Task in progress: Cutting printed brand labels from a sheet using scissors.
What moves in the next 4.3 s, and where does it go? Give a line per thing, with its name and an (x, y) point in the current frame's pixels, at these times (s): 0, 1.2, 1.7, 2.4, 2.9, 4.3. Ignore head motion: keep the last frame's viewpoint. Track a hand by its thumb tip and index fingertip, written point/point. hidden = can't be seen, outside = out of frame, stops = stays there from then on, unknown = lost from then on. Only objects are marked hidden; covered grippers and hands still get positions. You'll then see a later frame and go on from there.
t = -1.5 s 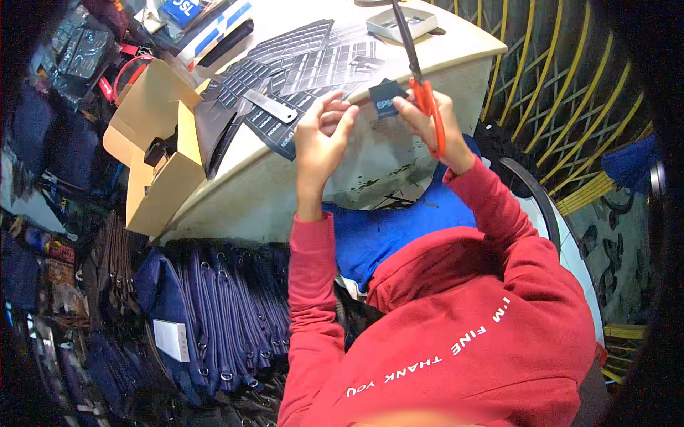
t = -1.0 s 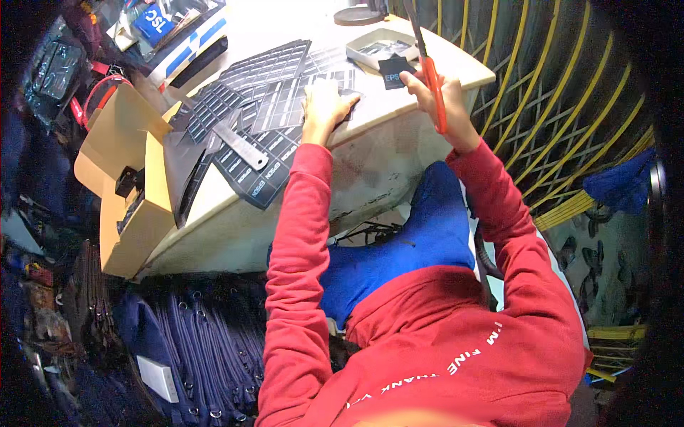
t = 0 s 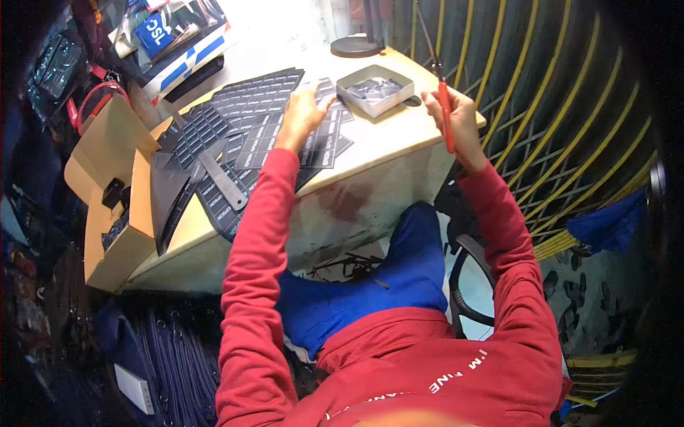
orange-handled scissors: (441, 83) (384, 161) (389, 182) (379, 219) (383, 276) (364, 254)
black EPSON label sheet: (289, 139) (308, 171) (307, 172) (301, 173) (304, 177) (308, 183)
left hand: (335, 99)/(318, 83) (299, 209)/(323, 196) (335, 249)/(325, 227) (326, 203)/(333, 205) (334, 205)/(331, 202) (341, 217)/(337, 213)
right hand: (422, 94)/(424, 101) (364, 172)/(364, 182) (359, 185)/(361, 189) (369, 233)/(370, 230) (380, 292)/(375, 293) (364, 263)/(356, 277)

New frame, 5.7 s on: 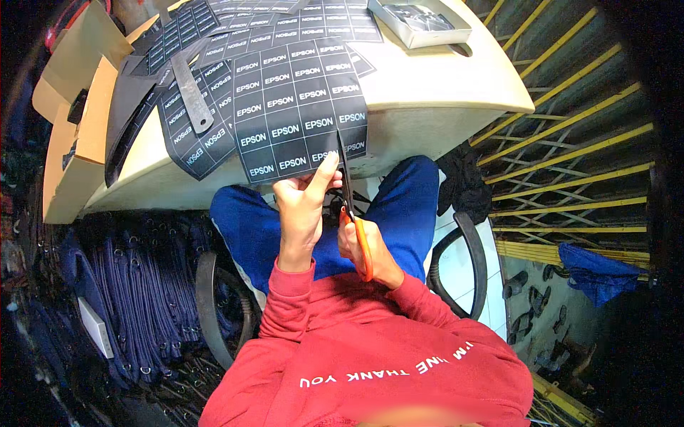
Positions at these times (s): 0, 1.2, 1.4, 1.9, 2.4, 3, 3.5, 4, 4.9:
orange-handled scissors: (351, 211) (347, 196) (349, 196) (348, 196) (348, 197) (345, 197) (350, 191) stops
black EPSON label sheet: (299, 109) (299, 109) (302, 110) (303, 109) (303, 110) (302, 110) (307, 122) (304, 124) (302, 125)
left hand: (334, 159)/(328, 152) (330, 167)/(327, 162) (333, 170)/(325, 159) (334, 171)/(326, 159) (335, 167)/(330, 163) (333, 168)/(328, 166) (339, 184)/(331, 178) (336, 186)/(327, 176) (335, 192)/(325, 178)
right hand: (343, 223)/(347, 242) (345, 219)/(335, 225) (345, 213)/(337, 225) (344, 208)/(341, 226) (343, 206)/(338, 226) (333, 208)/(329, 221) (338, 203)/(329, 212) stops

